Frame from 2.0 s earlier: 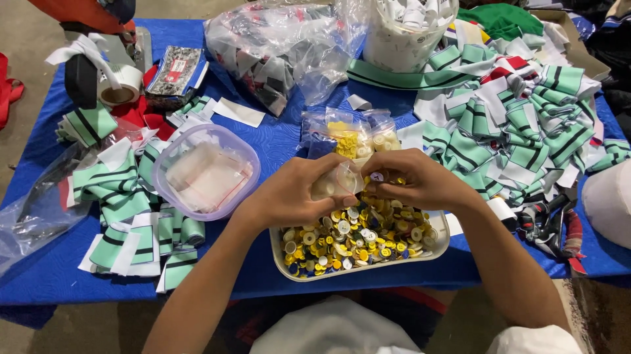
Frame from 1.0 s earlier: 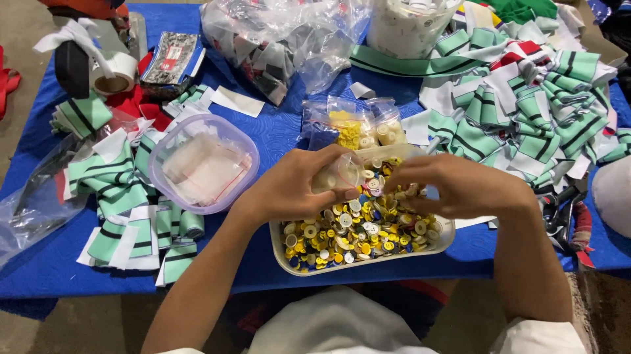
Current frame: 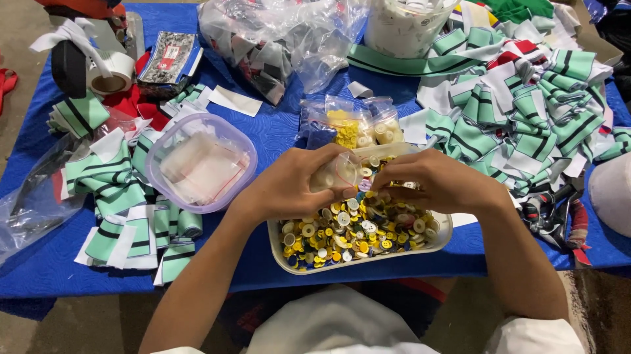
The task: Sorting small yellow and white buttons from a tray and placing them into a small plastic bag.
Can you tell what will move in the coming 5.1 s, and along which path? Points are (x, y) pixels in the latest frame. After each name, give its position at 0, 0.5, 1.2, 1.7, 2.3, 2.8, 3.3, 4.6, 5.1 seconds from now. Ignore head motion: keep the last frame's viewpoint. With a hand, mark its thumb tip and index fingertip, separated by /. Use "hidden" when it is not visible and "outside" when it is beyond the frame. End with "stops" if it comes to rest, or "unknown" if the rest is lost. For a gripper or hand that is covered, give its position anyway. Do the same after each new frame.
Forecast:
left hand: (353, 193)/(358, 158) (353, 199)/(353, 165) (338, 165)/(342, 167) (346, 184)/(341, 170) (350, 193)/(357, 164) (352, 197)/(352, 177) (346, 194)/(361, 162) (341, 178)/(358, 147) (345, 189)/(361, 147)
right hand: (387, 196)/(370, 192) (391, 175)/(373, 165) (383, 222)/(371, 204) (379, 201)/(363, 200) (374, 173)/(363, 169) (374, 173)/(360, 170) (369, 174)/(358, 170) (365, 172)/(350, 156) (366, 174)/(355, 165)

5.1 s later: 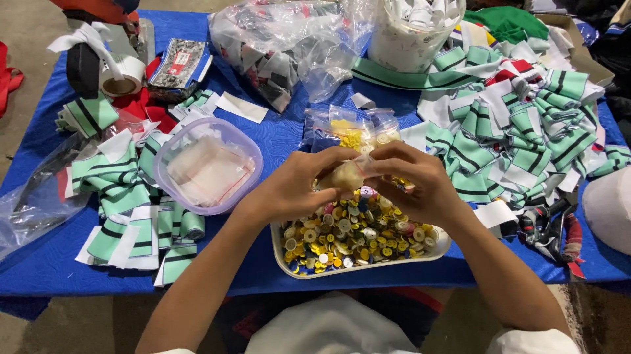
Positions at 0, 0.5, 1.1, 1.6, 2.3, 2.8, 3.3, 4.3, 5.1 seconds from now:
small clear zip bag of cream-white buttons: (346, 176) (345, 170) (345, 176) (345, 180) (347, 181) (347, 180) (347, 185) (345, 186) (345, 191)
left hand: (348, 195)/(365, 155) (351, 196)/(367, 146) (352, 198)/(361, 160) (354, 201)/(360, 173) (345, 195)/(346, 175) (347, 196)/(358, 172) (347, 200)/(362, 174) (352, 203)/(365, 179) (348, 210)/(370, 178)
right hand: (369, 181)/(359, 172) (370, 176)/(364, 170) (366, 185)/(355, 177) (363, 194)/(352, 193) (364, 192)/(348, 186) (368, 187)/(353, 180) (359, 205)/(351, 201) (363, 207)/(358, 202) (363, 203)/(349, 202)

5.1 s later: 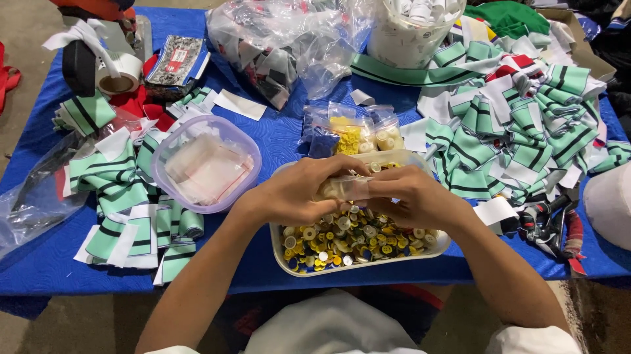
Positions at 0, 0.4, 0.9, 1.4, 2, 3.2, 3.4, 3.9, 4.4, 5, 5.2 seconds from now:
left hand: (347, 208)/(369, 175) (345, 205)/(369, 162) (341, 203)/(366, 160) (343, 202)/(364, 164) (343, 198)/(361, 166) (343, 201)/(357, 166) (347, 203)/(360, 168) (343, 205)/(360, 166) (348, 206)/(367, 165) stops
right hand: (363, 201)/(349, 200) (371, 183)/(360, 185) (366, 193)/(351, 185) (360, 194)/(380, 195) (369, 189)/(377, 196) (364, 188)/(364, 194) (364, 193)/(362, 189) (366, 192)/(364, 199) (373, 188)/(362, 190) (369, 195)/(359, 199) (373, 193)/(366, 207)

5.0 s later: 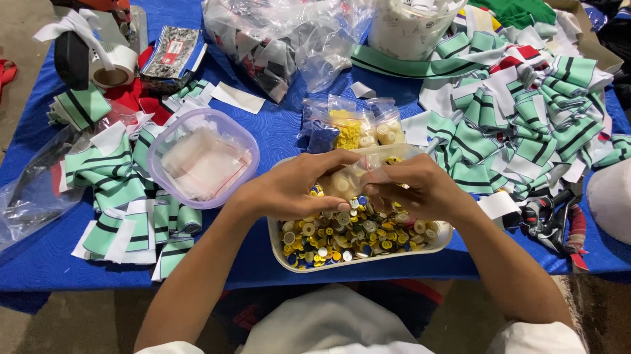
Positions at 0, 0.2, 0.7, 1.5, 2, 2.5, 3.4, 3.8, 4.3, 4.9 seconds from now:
small clear zip bag of cream-white buttons: (350, 181) (349, 180) (348, 178) (347, 184) (353, 168) (353, 177) (355, 161) stops
left hand: (348, 206)/(371, 161) (346, 204)/(367, 161) (347, 202)/(366, 167) (342, 196)/(369, 160) (348, 187)/(355, 159) (349, 191)/(366, 163) (347, 176)/(358, 150) (350, 181)/(357, 162) (351, 182)/(354, 158) (350, 180)/(355, 149)
right hand: (369, 190)/(359, 195) (374, 189)/(367, 203) (372, 192)/(365, 190) (367, 198)/(343, 166) (399, 160)/(347, 158) (379, 186)/(356, 188) (377, 161)/(373, 150) (364, 171)/(364, 167) (364, 165)/(363, 160) (361, 168)/(360, 167)

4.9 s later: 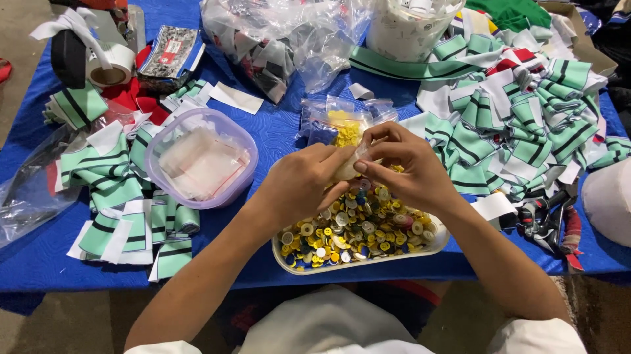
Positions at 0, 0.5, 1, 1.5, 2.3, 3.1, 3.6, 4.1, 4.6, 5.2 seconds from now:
small clear zip bag of cream-white buttons: (351, 164) (353, 163) (351, 168) (351, 167) (342, 165) (333, 158) (333, 157) (334, 155) (332, 154) (345, 154)
left hand: (348, 180)/(353, 150) (347, 175)/(356, 149) (356, 177)/(357, 154) (355, 174)/(361, 151) (353, 176)/(365, 147) (352, 174)/(345, 146) (352, 174)/(350, 140) stops
right hand: (359, 168)/(358, 167) (358, 168)/(357, 165) (358, 165)/(357, 170) (358, 165)/(356, 163) (364, 170)/(355, 165) (373, 178)/(364, 175) (354, 214)/(339, 211) (353, 219)/(330, 224) (334, 217)/(320, 216) (370, 170)/(374, 158)

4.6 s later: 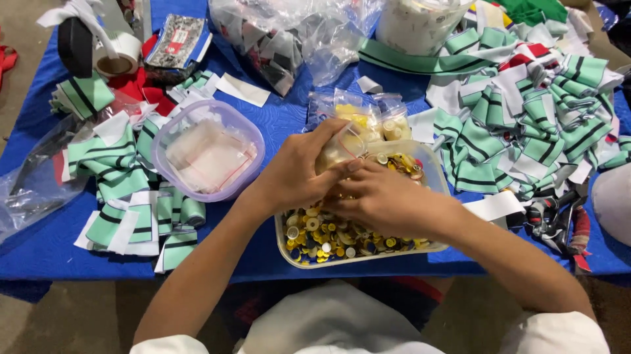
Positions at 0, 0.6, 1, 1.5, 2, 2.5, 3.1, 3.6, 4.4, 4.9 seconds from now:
small clear zip bag of cream-white buttons: (341, 148) (353, 149) (347, 164) (344, 170) (345, 170) (329, 138) (341, 155) (341, 151) (348, 169) (346, 149)
left hand: (358, 165)/(357, 130) (358, 168)/(358, 132) (360, 184)/(363, 154) (361, 185)/(361, 163) (355, 185)/(359, 164) (347, 146)/(345, 140) (359, 169)/(358, 131) (353, 164)/(361, 125) (364, 181)/(361, 170) (356, 160)/(358, 148)
right hand: (340, 211)/(326, 211) (379, 166)/(384, 153) (365, 154)/(362, 153) (372, 175)/(337, 168) (350, 200)/(344, 187) (365, 175)/(360, 173) (346, 215)/(330, 210) (356, 197)/(340, 207) (360, 164)/(363, 166) (399, 150)/(365, 126)

